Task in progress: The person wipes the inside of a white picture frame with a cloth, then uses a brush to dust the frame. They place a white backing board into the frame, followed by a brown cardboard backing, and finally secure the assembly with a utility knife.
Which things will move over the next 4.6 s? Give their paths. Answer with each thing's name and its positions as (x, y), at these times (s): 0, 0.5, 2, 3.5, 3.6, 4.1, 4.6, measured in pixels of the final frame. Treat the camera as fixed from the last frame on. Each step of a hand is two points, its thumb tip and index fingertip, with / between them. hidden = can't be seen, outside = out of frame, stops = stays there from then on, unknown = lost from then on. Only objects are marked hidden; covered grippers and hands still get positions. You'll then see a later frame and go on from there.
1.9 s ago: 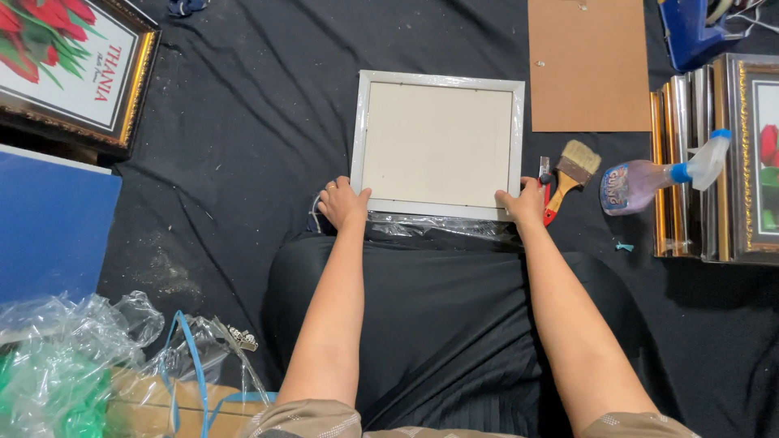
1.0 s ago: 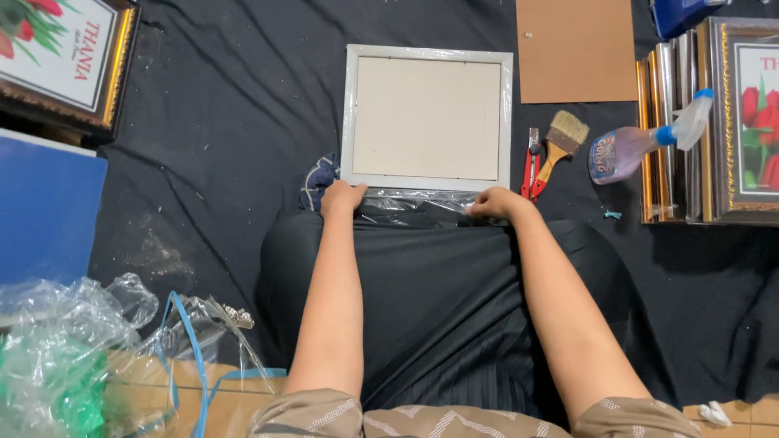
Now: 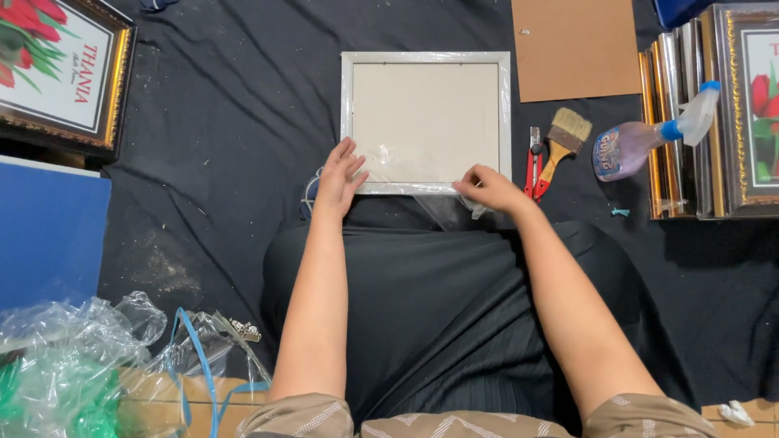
clear plastic wrap: (420, 185) (457, 205) (435, 123) (430, 121) stops
left hand: (355, 157)/(347, 140) (432, 193)/(426, 190) (379, 106)/(370, 87) (445, 210)/(447, 172) (445, 208)/(447, 170) (398, 176)/(399, 161) (369, 176)/(367, 156)
right hand: (455, 187)/(462, 184) (504, 161)/(510, 166) (504, 134)/(508, 132) (471, 193)/(452, 169) (474, 194)/(455, 165) (468, 192)/(457, 161) (468, 186)/(457, 159)

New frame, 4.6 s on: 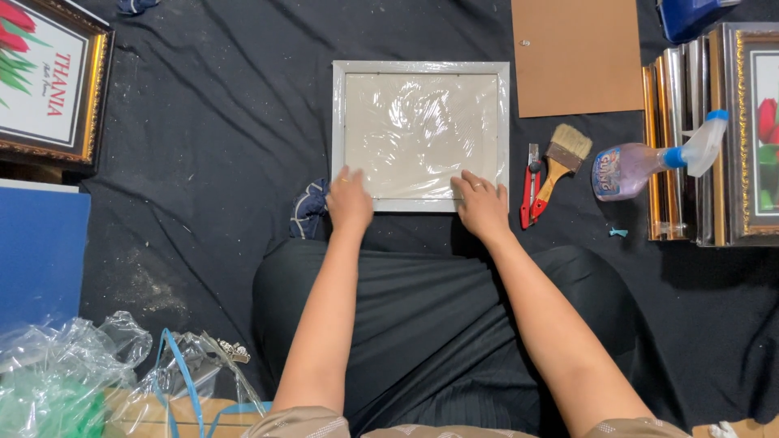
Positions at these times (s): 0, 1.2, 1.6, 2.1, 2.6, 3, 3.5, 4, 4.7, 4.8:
left hand: (361, 195)/(359, 174) (380, 202)/(330, 167) (379, 199)/(330, 167) (379, 198)/(330, 167) (380, 198)/(330, 166) (376, 206)/(329, 165) (381, 204)/(330, 167) (369, 189)/(331, 167) (431, 197)/(419, 170) (429, 191)/(420, 168)
right hand: (464, 207)/(454, 179) (467, 197)/(506, 155) (395, 223)/(380, 201) (395, 227)/(381, 207) (397, 225)/(382, 206) (399, 226)/(382, 206) (398, 224)/(385, 206) (442, 183)/(437, 166) (543, 116)/(543, 110) (561, 109)/(560, 104)

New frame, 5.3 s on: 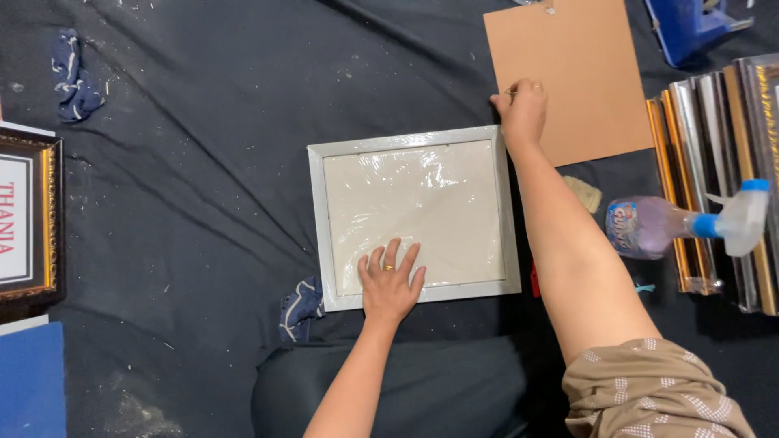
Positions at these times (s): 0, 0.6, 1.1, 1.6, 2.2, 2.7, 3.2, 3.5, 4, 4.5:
brown cardboard backing: (568, 78) (572, 82) (589, 25) (494, 172) (458, 188) (505, 144) (458, 209) (418, 260) (418, 257) (416, 241)
left hand: (423, 267)/(417, 245) (421, 266)/(416, 245) (422, 267)/(417, 243) (431, 276)/(410, 244) (395, 254)/(398, 239) (418, 323)/(399, 291) (310, 283)/(332, 274) (330, 310)/(321, 283) (330, 303)/(324, 276) (336, 286)/(327, 262)
right hand: (494, 98)/(514, 92) (520, 90)/(511, 93) (601, 44)/(615, 42) (518, 213)/(530, 216) (565, 237)/(603, 212) (602, 226)/(596, 221) (570, 257)/(565, 252) (519, 280)/(515, 276) (509, 281)/(509, 277) (507, 265)/(512, 262)

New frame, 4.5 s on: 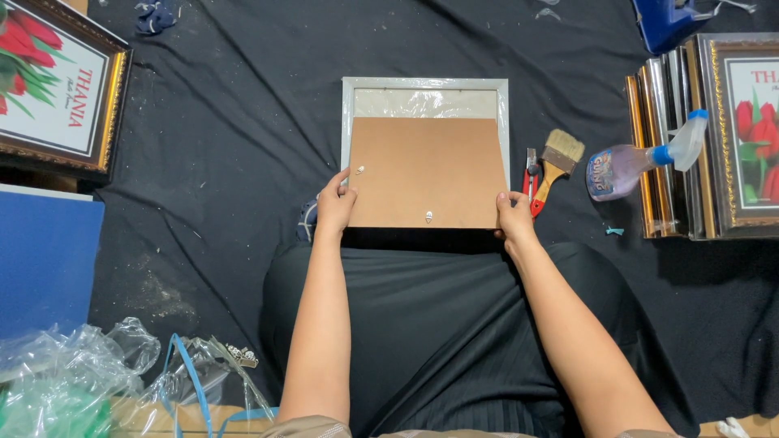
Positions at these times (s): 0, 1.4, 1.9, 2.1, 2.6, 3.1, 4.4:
brown cardboard backing: (425, 173) (426, 150) stops
left hand: (354, 192)/(348, 173) (390, 212)/(356, 171) (389, 208)/(356, 169) (388, 207)/(356, 168) (382, 207)/(354, 171) (377, 203)/(357, 174) (332, 181)/(333, 166)
right hand: (502, 193)/(505, 196) (493, 189)/(502, 175) (485, 193)/(501, 175) (481, 198)/(498, 175) (480, 199)/(500, 174) (477, 201)/(501, 174) (492, 190)/(513, 172)

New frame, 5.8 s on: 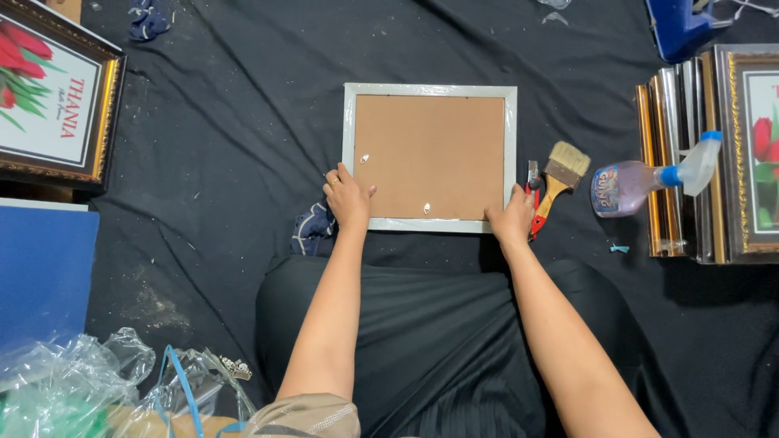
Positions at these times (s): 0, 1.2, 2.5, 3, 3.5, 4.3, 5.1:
wooden paintbrush with red tip: (559, 178) (559, 178) (553, 178) (532, 237) (527, 221) stops
left hand: (375, 189)/(339, 166) (365, 207)/(336, 200) (416, 242)/(429, 217) (422, 220)/(427, 211) (436, 231)/(449, 224) stops
right hand: (489, 208)/(517, 185) (483, 207)/(511, 179) (521, 190)/(521, 175) (468, 211)/(479, 195) (462, 221)/(471, 213) stops

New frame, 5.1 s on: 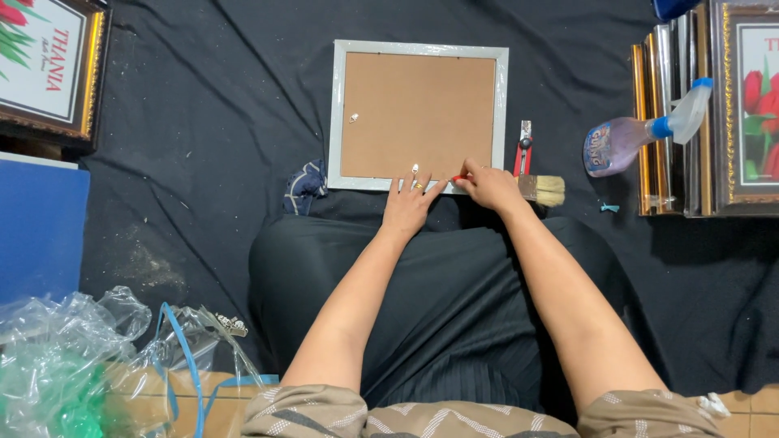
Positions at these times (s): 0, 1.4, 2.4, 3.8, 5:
wooden paintbrush with red tip: (520, 187) (518, 186) (481, 191) (571, 171) (571, 171)
red utility knife: (523, 155) (523, 155) (523, 155) (519, 166) (538, 135)
left hand: (428, 196)/(444, 181) (427, 198)/(445, 182) (338, 170)/(331, 159) (430, 194)/(432, 172) (431, 185)/(422, 159)
right hand: (458, 182)/(466, 177) (452, 180)/(461, 179) (425, 177)/(436, 171) (515, 151)/(535, 148) (537, 140)/(545, 137)

